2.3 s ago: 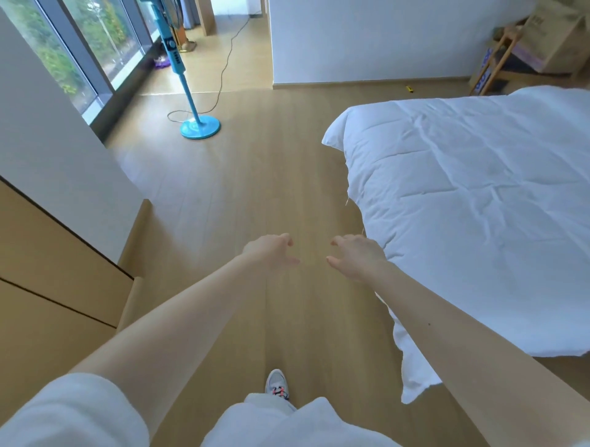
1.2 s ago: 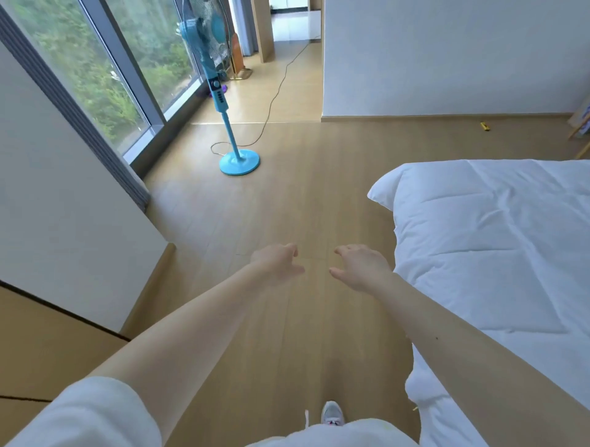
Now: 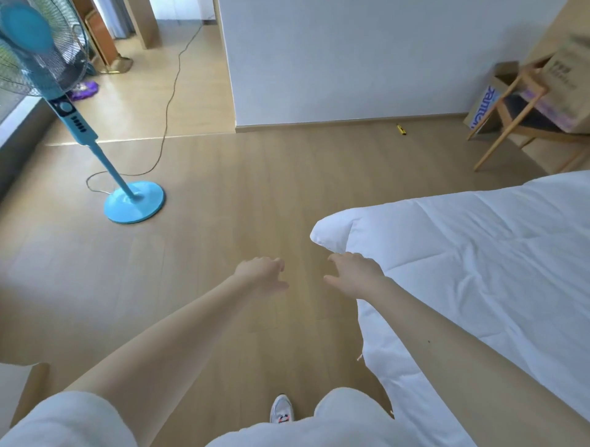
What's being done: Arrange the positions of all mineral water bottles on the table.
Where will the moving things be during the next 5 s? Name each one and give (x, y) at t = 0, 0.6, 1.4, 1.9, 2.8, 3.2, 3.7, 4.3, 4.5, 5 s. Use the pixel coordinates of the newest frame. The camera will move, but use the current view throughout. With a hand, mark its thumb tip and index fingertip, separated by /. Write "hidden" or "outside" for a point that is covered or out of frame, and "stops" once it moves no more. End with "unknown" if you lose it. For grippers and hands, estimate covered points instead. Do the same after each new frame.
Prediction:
left hand: (287, 280)/(281, 264) (255, 192)/(248, 186) (293, 114)/(292, 111) (307, 84)/(309, 84) (388, 68)/(390, 69) (426, 79)/(429, 81) (461, 67)/(464, 68) (490, 56)/(489, 59) (508, 54)/(507, 56) (543, 49)/(544, 50)
right hand: (325, 273)/(332, 261) (281, 182)/(285, 177) (311, 112)/(317, 112) (322, 82)/(330, 84) (402, 76)/(409, 80) (439, 84)/(446, 90) (474, 69)/(482, 74) (502, 60)/(506, 65) (521, 57)/(525, 62) (551, 53)/(556, 58)

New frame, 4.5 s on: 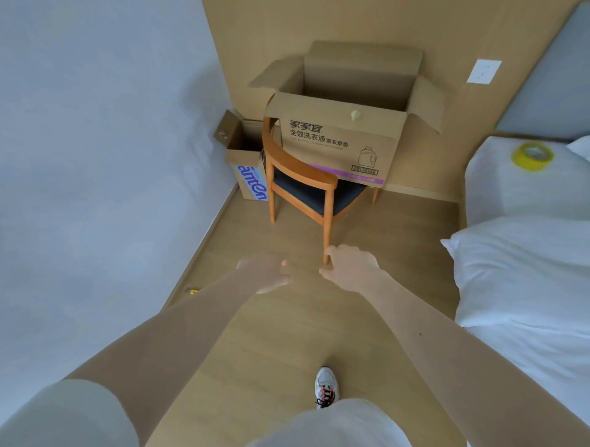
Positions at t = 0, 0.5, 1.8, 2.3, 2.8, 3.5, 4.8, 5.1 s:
green-label water bottle with white cap: hidden hidden hidden (354, 146) (354, 146) (356, 145) (353, 121) (346, 105)
red-and-white-label water bottle with white cap: hidden hidden hidden (373, 146) (373, 146) (371, 148) (369, 121) (368, 104)
left hand: (289, 274)/(285, 260) (315, 191)/(311, 179) (324, 65)/(321, 61) (348, 90)/(345, 89) (357, 112)/(354, 110) (358, 139)/(356, 136) (355, 120)/(353, 115) (351, 106)/(347, 100)
right hand: (321, 266)/(330, 257) (336, 191)/(343, 183) (347, 74)/(354, 72) (362, 102)/(368, 106) (373, 119)/(383, 124) (368, 143)/(389, 147) (364, 118)/(384, 119) (362, 101)/(383, 99)

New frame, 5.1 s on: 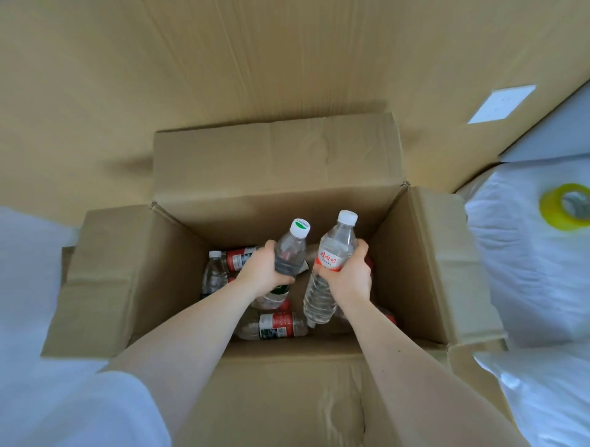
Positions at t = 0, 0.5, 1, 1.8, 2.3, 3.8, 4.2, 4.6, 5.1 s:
green-label water bottle with white cap: (284, 265) (266, 277) outside hidden hidden hidden hidden hidden hidden
red-and-white-label water bottle with white cap: (330, 267) (353, 306) hidden hidden hidden hidden hidden hidden hidden
left hand: (298, 279)/(281, 251) (291, 298)/(263, 239) outside unknown
right hand: (317, 265)/(352, 240) (323, 298)/(401, 246) unknown

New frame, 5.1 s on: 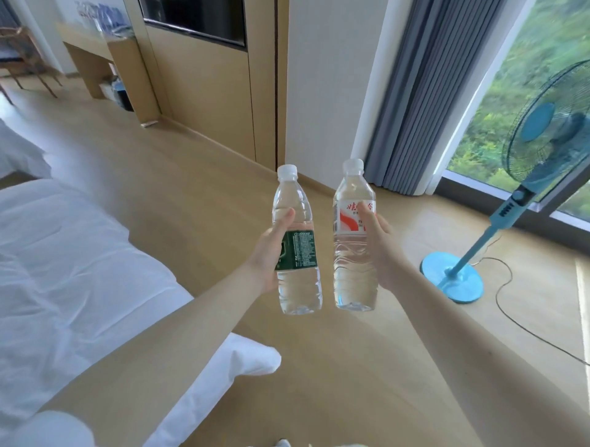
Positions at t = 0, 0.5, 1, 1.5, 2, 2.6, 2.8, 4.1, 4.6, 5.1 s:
green-label water bottle with white cap: (295, 242) (298, 203) (320, 164) (282, 152) (229, 123) (210, 98) (208, 85) (141, 65) (127, 59) (123, 51)
red-and-white-label water bottle with white cap: (355, 238) (340, 183) (352, 152) (311, 137) (257, 113) (231, 87) (226, 79) (162, 57) (147, 54) (141, 48)
left hand: (298, 211)/(311, 230) (301, 178)/(308, 192) (331, 137)/(320, 158) (282, 132)/(284, 148) (229, 101)/(231, 119) (208, 80)/(210, 95) (206, 69)/(208, 82) (137, 47)/(141, 66) (125, 41)/(129, 64) (120, 35)/(123, 54)
right hand: (359, 201)/(345, 213) (340, 154)/(331, 169) (351, 130)/(342, 144) (305, 119)/(303, 130) (249, 95)/(250, 106) (224, 76)/(225, 85) (221, 68)/(222, 79) (157, 48)/(159, 54) (140, 42)/(143, 53) (135, 37)/(137, 48)

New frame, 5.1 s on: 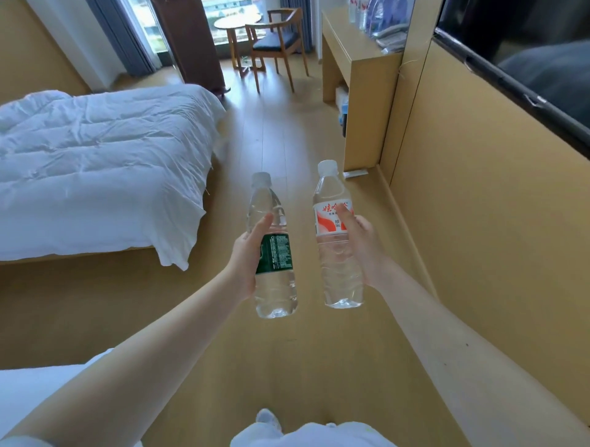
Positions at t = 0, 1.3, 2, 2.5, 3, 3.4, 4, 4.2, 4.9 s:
green-label water bottle with white cap: (271, 248) (251, 122) (271, 79) (271, 61) (258, 44) (257, 30) (279, 5) (286, 1) outside
red-and-white-label water bottle with white cap: (336, 237) (288, 116) (299, 71) (295, 51) (279, 36) (277, 27) (297, 1) outside outside
left hand: (279, 212)/(280, 232) (252, 96)/(261, 120) (274, 57)/(277, 80) (273, 45)/(276, 60) (258, 27)/(263, 42) (258, 16)/(262, 27) outside/(283, 3) outside outside
right hand: (335, 205)/(330, 223) (283, 91)/(285, 110) (297, 50)/(296, 67) (290, 29)/(292, 49) (275, 19)/(276, 32) (275, 13)/(273, 23) outside outside outside

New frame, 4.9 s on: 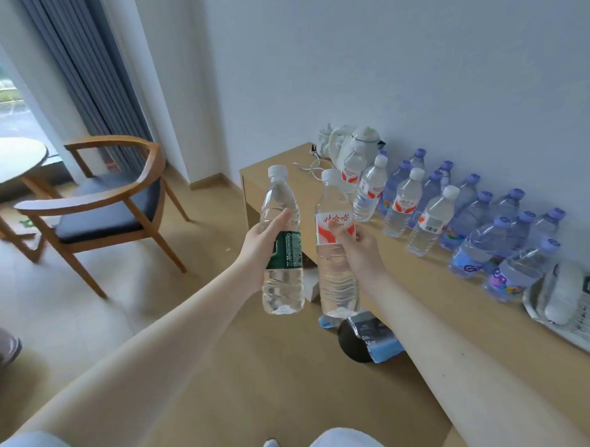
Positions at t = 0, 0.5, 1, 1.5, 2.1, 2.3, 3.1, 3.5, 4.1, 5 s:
green-label water bottle with white cap: (281, 244) (279, 206) (306, 169) (357, 182) (380, 202) (378, 204) (373, 205) (373, 205) (373, 205) hidden
red-and-white-label water bottle with white cap: (336, 246) (319, 208) (342, 180) (388, 199) (403, 220) (403, 221) (399, 223) (399, 223) (399, 223) hidden
left hand: (288, 211)/(292, 226) (287, 182)/(276, 191) (319, 159)/(304, 160) (367, 188)/(360, 175) (385, 213)/(376, 197) (379, 217)/(375, 199) (335, 225)/(334, 224) (293, 260)/(297, 253) (315, 383)/(340, 379) outside
right hand: (329, 221)/(328, 227) (311, 190)/(321, 195) (331, 177)/(348, 171) (374, 194)/(398, 194) (390, 215)/(415, 215) (389, 217)/(415, 217) (359, 232)/(382, 242) (318, 270)/(343, 289) (323, 437)/outside outside

